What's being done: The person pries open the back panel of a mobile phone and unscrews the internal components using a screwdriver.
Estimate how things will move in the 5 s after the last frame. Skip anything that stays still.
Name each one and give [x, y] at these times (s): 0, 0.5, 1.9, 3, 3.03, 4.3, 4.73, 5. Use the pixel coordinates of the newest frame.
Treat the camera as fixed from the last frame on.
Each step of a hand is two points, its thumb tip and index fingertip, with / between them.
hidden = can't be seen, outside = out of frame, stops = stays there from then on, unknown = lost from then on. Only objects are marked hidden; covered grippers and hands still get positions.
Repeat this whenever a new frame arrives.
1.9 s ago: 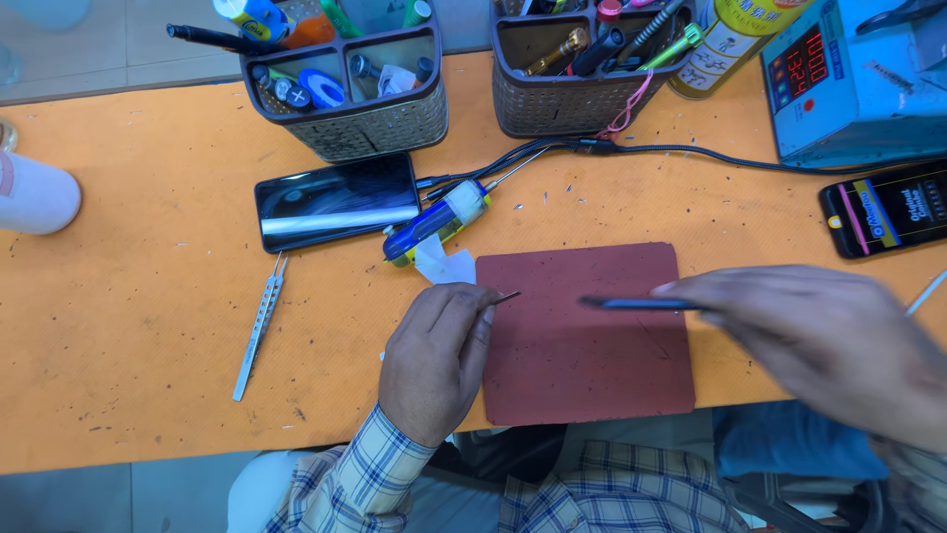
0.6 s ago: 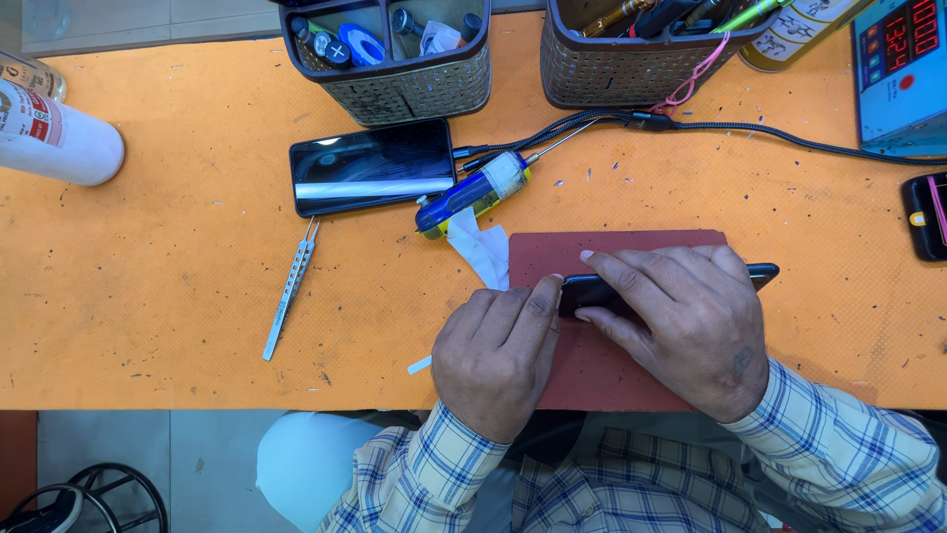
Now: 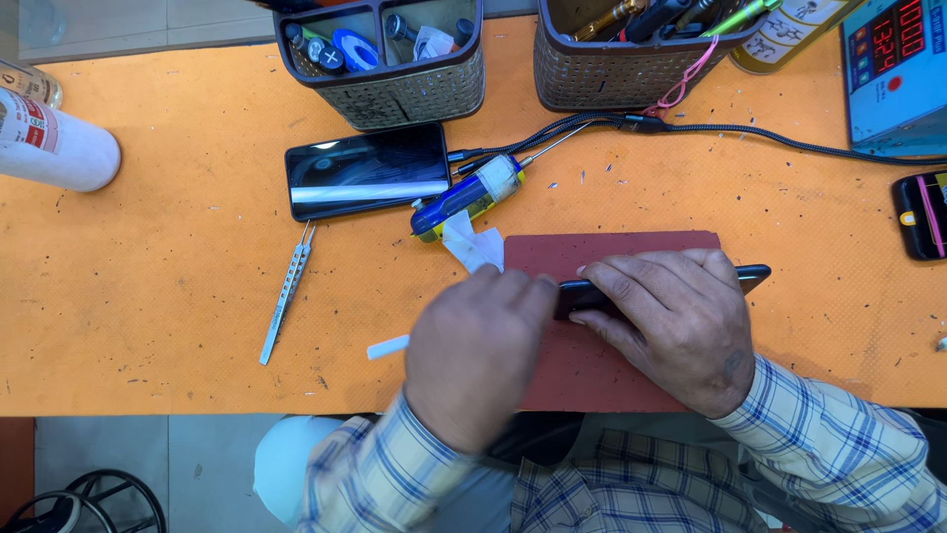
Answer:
slim silver utility knife: [397, 345] [402, 371] [413, 325] [407, 348] [407, 349] [413, 346] [405, 365] [412, 367]
left hand: [546, 318]/[543, 293] [545, 325]/[547, 293] [535, 322]/[548, 289] [544, 322]/[542, 303] [546, 323]/[541, 305] [536, 331]/[543, 301] [527, 344]/[533, 307] [534, 342]/[541, 303]
right hand: [584, 322]/[596, 271] [585, 320]/[596, 272] [587, 320]/[587, 302] [583, 320]/[578, 291] [583, 321]/[579, 292] [584, 322]/[579, 308] stops

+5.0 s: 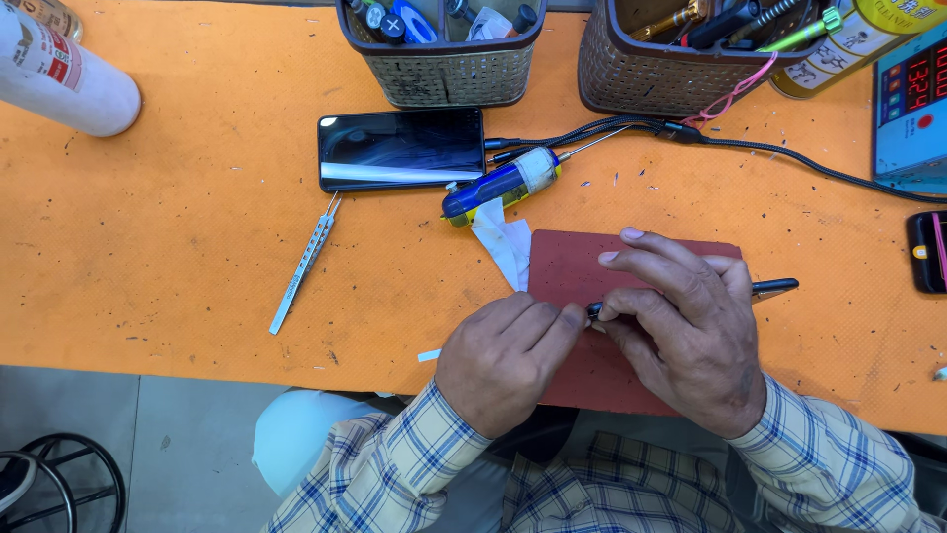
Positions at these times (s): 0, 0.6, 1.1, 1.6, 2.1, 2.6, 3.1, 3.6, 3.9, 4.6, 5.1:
black smartphone with removable back panel: [684, 301] [686, 300] [680, 295] [678, 284] [671, 284] [667, 279] [672, 297] [683, 295] [675, 296] [664, 300] [663, 306]
slim silver utility knife: [432, 355] [432, 356] [427, 358] [558, 293] [565, 280] [561, 259] [576, 296] [487, 343] [433, 372] [419, 356] [429, 363]
left hand: [558, 341]/[570, 303] [561, 345]/[571, 309] [561, 334]/[566, 305] [575, 295]/[578, 287] [568, 282]/[571, 279] [561, 270]/[566, 268] [572, 307]/[571, 298] [580, 334]/[576, 306] [576, 337]/[571, 316] [549, 345]/[556, 310] [564, 351]/[565, 320]
right hand: [604, 325]/[610, 315] [609, 322]/[614, 315] [607, 327]/[611, 302] [616, 319]/[620, 254] [623, 321]/[647, 217] [641, 312]/[674, 203] [627, 339]/[631, 262] [617, 334]/[622, 291] [616, 332]/[613, 299] [616, 326]/[621, 321] [621, 332]/[628, 331]

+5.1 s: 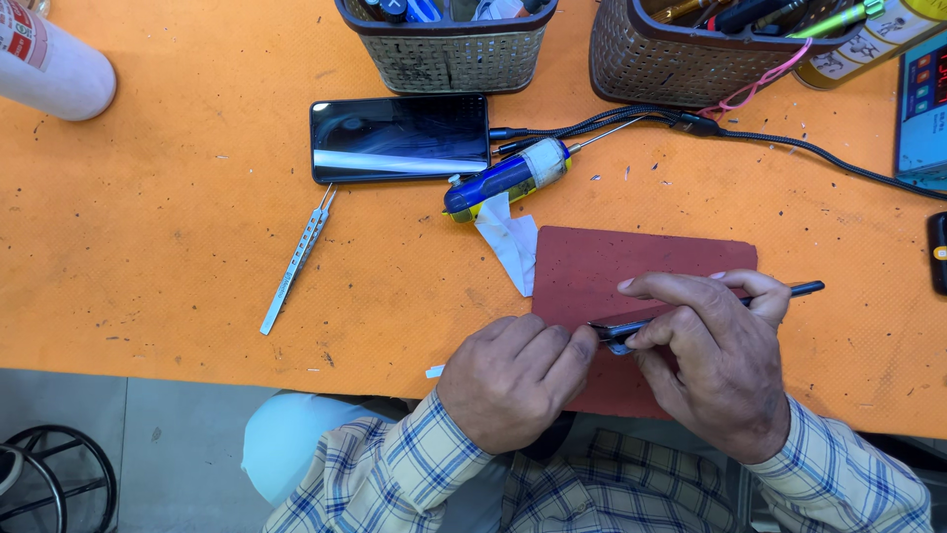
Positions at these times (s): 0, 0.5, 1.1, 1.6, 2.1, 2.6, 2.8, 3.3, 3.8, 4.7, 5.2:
black smartphone with removable back panel: [684, 317] [688, 314] [685, 315] [684, 314] [685, 314] [686, 316] [685, 316] [688, 318] [720, 327] [726, 339] [717, 326]
slim silver utility knife: [436, 372] [437, 389] [444, 389] [447, 386] [447, 390] [447, 393] [436, 397] [411, 383] [480, 291] stops
left hand: [578, 362]/[580, 330] [570, 372]/[575, 335] [574, 373]/[581, 333] [573, 375]/[582, 332] [574, 375]/[580, 332] [574, 372]/[578, 332] [567, 373]/[572, 333] [544, 359]/[555, 320] [631, 373]/[600, 277] [700, 434]/[709, 305] [681, 434]/[697, 317]
right hand: [636, 342]/[646, 343] [635, 343]/[646, 347] [637, 348]/[648, 347] [642, 348]/[651, 349] [641, 346]/[655, 353] [640, 347]/[656, 353] [643, 346]/[658, 355] [651, 353]/[663, 362] [665, 375]/[685, 386] [707, 419]/[737, 426] [711, 430]/[708, 446]

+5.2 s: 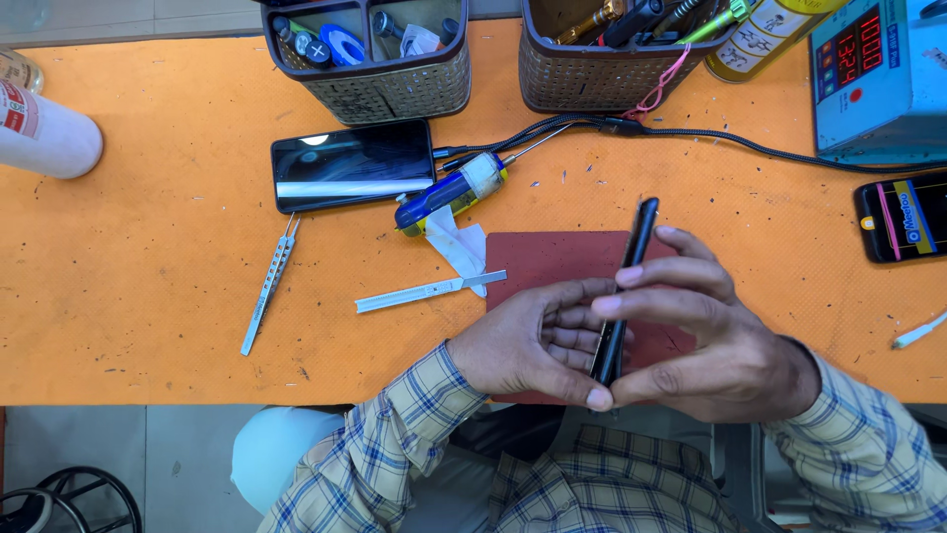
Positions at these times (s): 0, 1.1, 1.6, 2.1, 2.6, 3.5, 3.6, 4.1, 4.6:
black smartphone with removable back panel: [624, 296] [563, 272] [560, 271] [561, 270] [560, 271] [560, 270] [560, 270] [553, 274] [555, 279]
left hand: [598, 397]/[622, 293] [589, 347]/[590, 255] [593, 343]/[582, 254] [599, 343]/[579, 253] [599, 338]/[578, 255] [601, 347]/[584, 264] [601, 347]/[584, 263] [585, 342]/[583, 266] [588, 324]/[584, 276]
right hand: [625, 391]/[614, 403] [605, 384]/[597, 350] [611, 356]/[636, 298] [584, 321]/[586, 265] [587, 299]/[585, 270] [575, 264]/[576, 242] [576, 264]/[574, 242] [585, 409]/[604, 292] [610, 381]/[645, 324]

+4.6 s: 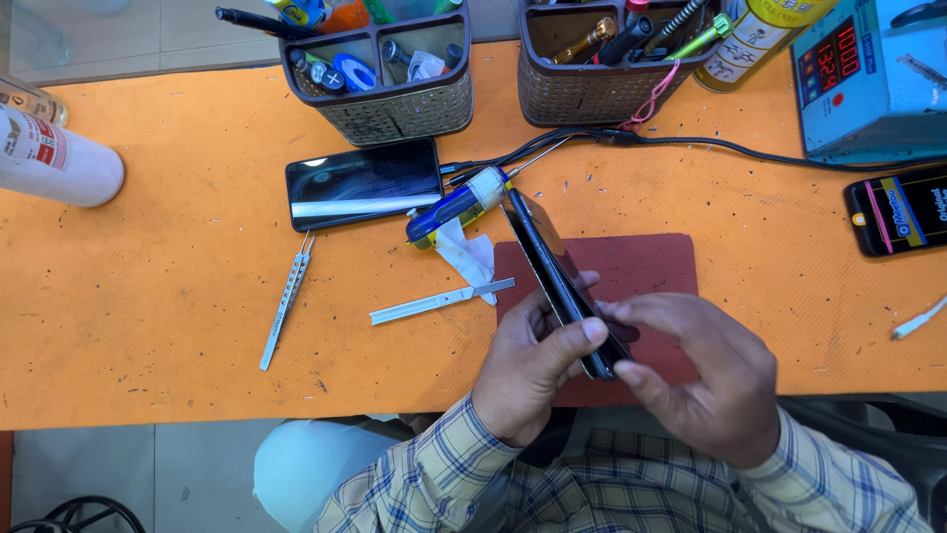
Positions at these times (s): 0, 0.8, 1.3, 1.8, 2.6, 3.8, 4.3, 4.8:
black smartphone with removable back panel: [562, 281] [588, 281] [595, 279] [646, 328] [640, 330] [599, 322] [604, 329] [609, 333]
left hand: [595, 323]/[589, 280] [594, 303]/[578, 298] [599, 294]/[588, 303] [602, 362]/[597, 375] [642, 391]/[633, 265] [611, 394]/[575, 251] [614, 404]/[579, 260] [611, 406]/[584, 267]
right hand: [618, 375]/[649, 319] [630, 351]/[646, 320] [630, 352]/[634, 282] [709, 334]/[670, 298] [634, 278]/[587, 225] [674, 347]/[611, 320] [689, 351]/[626, 339] [682, 368]/[626, 344]

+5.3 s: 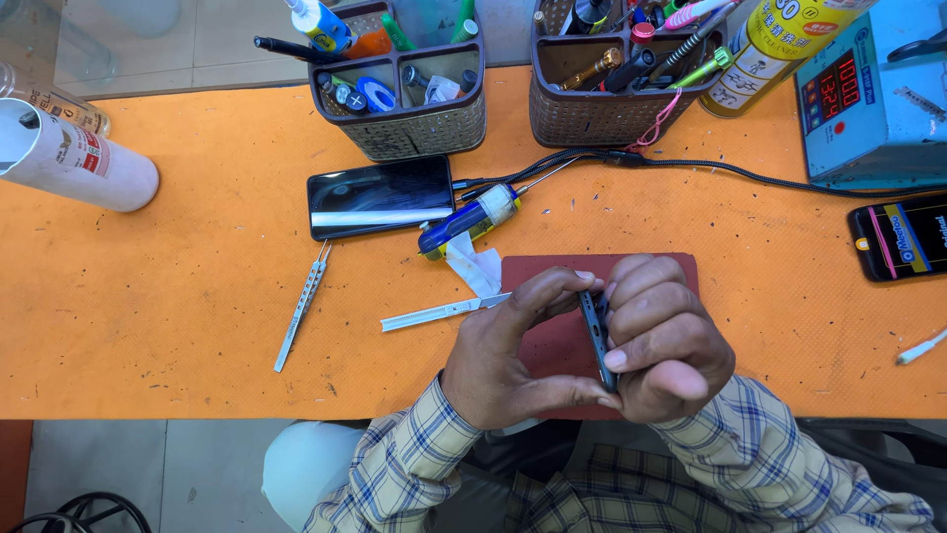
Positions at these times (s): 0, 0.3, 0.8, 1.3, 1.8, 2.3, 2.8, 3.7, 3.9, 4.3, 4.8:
black smartphone with removable back panel: [598, 338] [604, 339] [605, 340] [603, 342] [602, 344] [593, 315] [588, 317] [598, 329] [596, 320] [597, 314] [555, 285]
left hand: [603, 408]/[577, 271] [603, 409]/[583, 277] [603, 410]/[580, 280] [605, 417]/[582, 280] [606, 416]/[581, 282] [591, 383]/[553, 267] [589, 377]/[547, 266] [592, 385]/[579, 284] [594, 379]/[567, 280] [582, 374]/[559, 277] [582, 338]/[539, 205]
right hand: [687, 400]/[621, 356] [700, 389]/[633, 362] [678, 391]/[628, 365] [706, 389]/[640, 368] [713, 394]/[647, 379] [594, 387]/[623, 326] [625, 338]/[616, 360] [596, 359]/[593, 309] [615, 347]/[597, 340] [630, 333]/[616, 343] [623, 334]/[626, 331]

